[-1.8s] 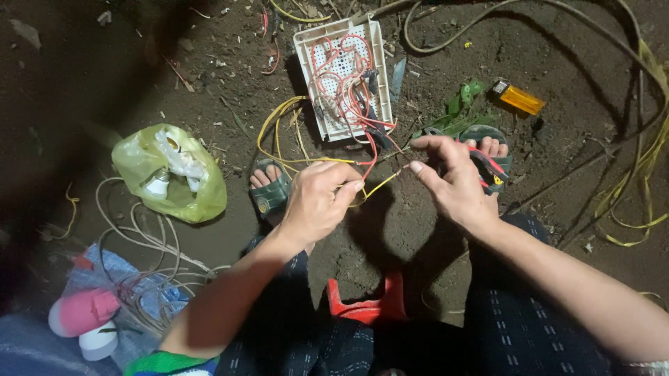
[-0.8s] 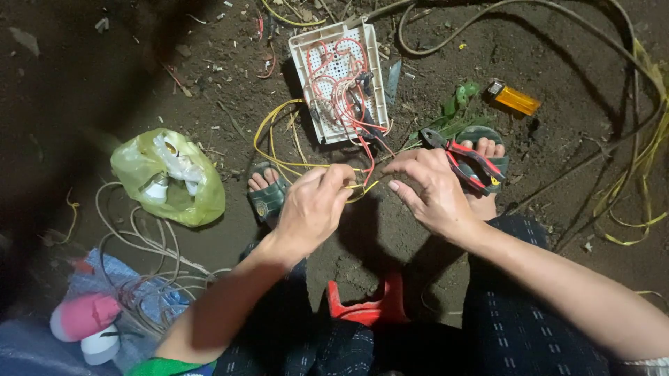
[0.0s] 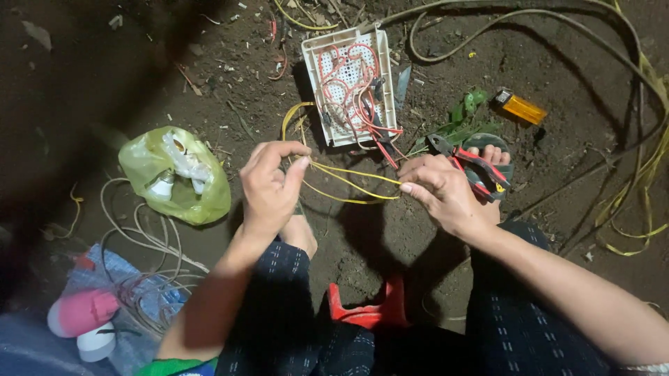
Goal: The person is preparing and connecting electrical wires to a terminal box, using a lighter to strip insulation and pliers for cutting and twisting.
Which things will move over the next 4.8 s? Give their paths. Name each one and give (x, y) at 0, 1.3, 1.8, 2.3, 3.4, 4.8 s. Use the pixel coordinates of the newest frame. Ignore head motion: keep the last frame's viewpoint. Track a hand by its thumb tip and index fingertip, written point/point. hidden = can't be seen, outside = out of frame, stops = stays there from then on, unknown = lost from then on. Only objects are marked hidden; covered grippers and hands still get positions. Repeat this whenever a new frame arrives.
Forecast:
yellow wire: (329, 175) (285, 151) stops
off-white wire: (348, 117) (346, 137) (353, 138) (350, 136) (348, 162) (345, 157)
left hand: (304, 159)/(305, 155) (313, 87)/(320, 64) (318, 114)/(331, 76) (368, 170)/(371, 168) (360, 170)/(362, 165) (386, 188)/(373, 198)
right hand: (402, 191)/(402, 191) (401, 208)/(392, 186) (398, 208)/(385, 184) (394, 213)/(383, 192) (409, 186)/(401, 176) (394, 191)/(390, 192)

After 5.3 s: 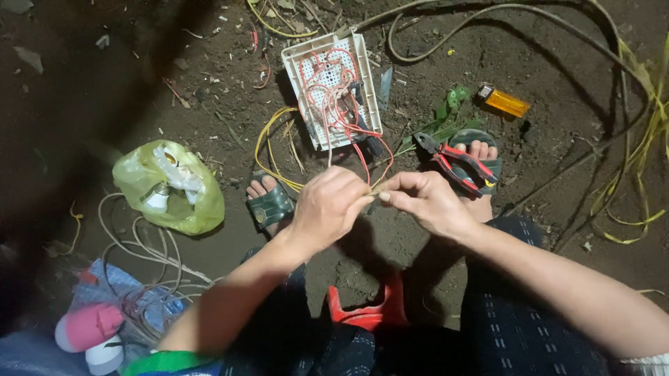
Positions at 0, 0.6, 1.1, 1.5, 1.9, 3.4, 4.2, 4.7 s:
red and black pliers: (454, 161) (442, 151) (464, 180) (404, 196) (407, 195) (403, 197) (418, 178) (409, 188)
left hand: (372, 195)/(366, 195) (352, 178)/(354, 174) (343, 172)/(345, 167) (352, 180)/(354, 177) (354, 183)/(357, 182) (359, 173)/(370, 157) (355, 175)/(368, 166) (362, 187)/(364, 186)
right hand: (379, 199)/(373, 196) (461, 170)/(463, 166) (453, 224)/(488, 214) (410, 228)/(402, 199) (412, 227)/(402, 195) (437, 200)/(413, 187) (437, 196)/(431, 172) (426, 210)/(412, 189)

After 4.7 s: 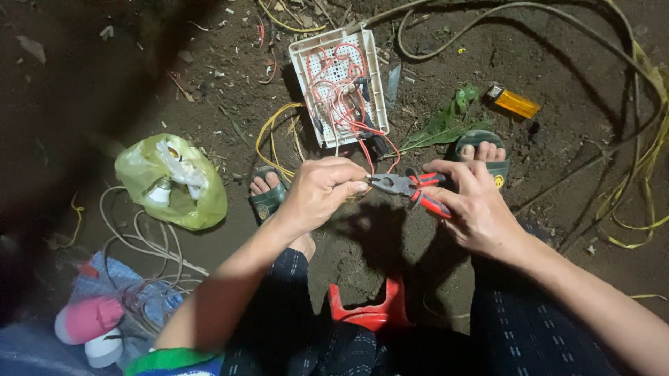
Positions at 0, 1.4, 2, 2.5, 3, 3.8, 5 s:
red and black pliers: (415, 189) (414, 181) (408, 182) (408, 170) (401, 179) (450, 173) hidden
orange lighter: (513, 101) (513, 101) (513, 101) (513, 101) (513, 101) (513, 101) (429, 169)
off-white wire: (338, 155) (334, 154) (330, 151) (330, 145) (334, 135) (332, 149) (343, 145)
left hand: (367, 186)/(369, 186) (358, 171)/(359, 183) (352, 166)/(349, 187) (357, 147)/(358, 178) (345, 129)/(356, 153) (345, 150)/(345, 154) (364, 157)/(370, 155)
right hand: (430, 210)/(417, 189) (446, 192)/(436, 183) (436, 192)/(428, 182) (443, 173)/(445, 177) (439, 181)/(436, 184) (457, 205)/(465, 177) (439, 163)/(422, 151)

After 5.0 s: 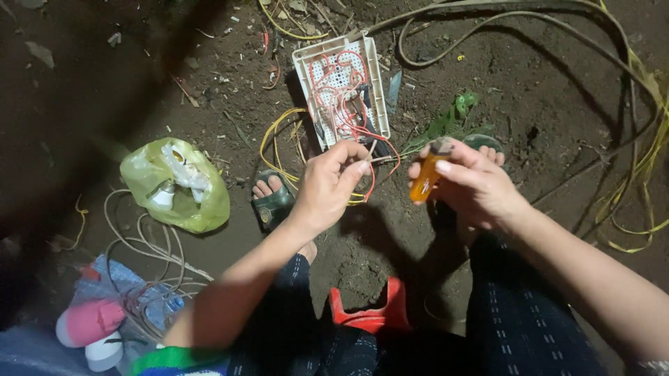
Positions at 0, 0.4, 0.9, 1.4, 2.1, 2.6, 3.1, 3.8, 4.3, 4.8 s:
orange lighter: (429, 173) (421, 187) (412, 184) (408, 184) (411, 184) (409, 184) (412, 186) (415, 189) (412, 189) (417, 176)
left hand: (365, 162)/(371, 160) (373, 167)/(375, 162) (377, 170)/(379, 167) (377, 173)/(380, 174) (377, 172)/(380, 174) (377, 176)/(380, 175) stops
right hand: (438, 167)/(421, 156) (419, 158)/(407, 181) (412, 160)/(403, 173) (402, 164)/(393, 180) (409, 171)/(401, 192) (404, 174)/(400, 192) (406, 173)/(399, 195) (411, 170)/(401, 195) (407, 176)/(398, 197) (426, 154)/(414, 177)

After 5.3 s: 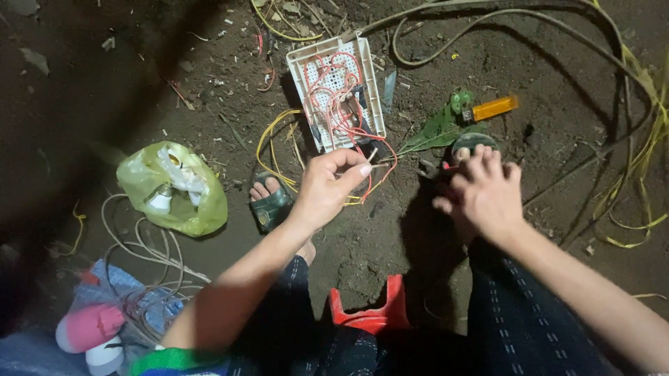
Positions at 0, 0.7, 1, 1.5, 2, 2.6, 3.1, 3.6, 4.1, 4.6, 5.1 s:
red and black pliers: (443, 170) (481, 197) (420, 178) (394, 173) (398, 179) (402, 171) (406, 162) (478, 147) (461, 180) (455, 182) (455, 182)
left hand: (368, 167)/(370, 164) (360, 155)/(364, 158) (360, 154)/(362, 157) (367, 167)/(369, 167) (371, 175)/(374, 169) (373, 164)/(366, 177) (376, 155)/(369, 167) (353, 164)/(363, 167) (363, 173)/(366, 173) (374, 182)/(375, 185) (381, 195)/(379, 198)
right hand: (441, 206)/(460, 186) (477, 255)/(480, 238) (410, 207)/(405, 180) (394, 204)/(400, 183) (399, 199)/(401, 195) (404, 183)/(409, 184) (419, 179)/(417, 177) (468, 172)/(468, 166) (489, 207)/(479, 195) (410, 178)/(407, 166) (401, 192)/(404, 200)

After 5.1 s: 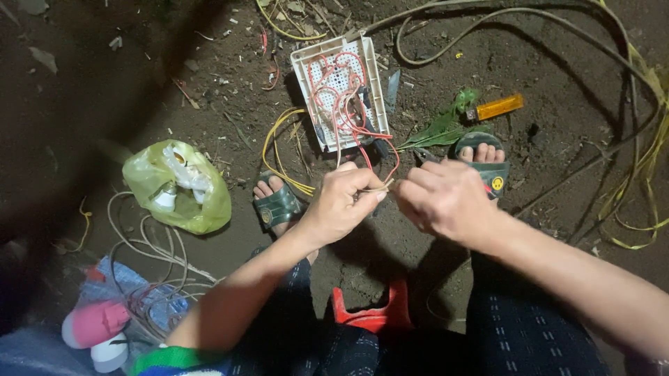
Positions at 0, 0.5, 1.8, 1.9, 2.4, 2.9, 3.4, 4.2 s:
orange lighter: (497, 107) (497, 107) (497, 107) (497, 107) (472, 134) (447, 161) (408, 186) (410, 187)
left hand: (384, 193)/(382, 195) (385, 192)/(385, 194) (385, 196)/(387, 199) (378, 190)/(380, 193) (377, 182)/(377, 187) (377, 179)/(382, 183) (392, 189)/(391, 196) (387, 189)/(387, 195)
right hand: (404, 190)/(407, 197) (414, 190)/(410, 177) (410, 205)/(418, 226) (452, 161)/(462, 155) (493, 120)/(488, 110) (451, 169)/(432, 149) (402, 171)/(391, 188) (406, 174)/(391, 192)

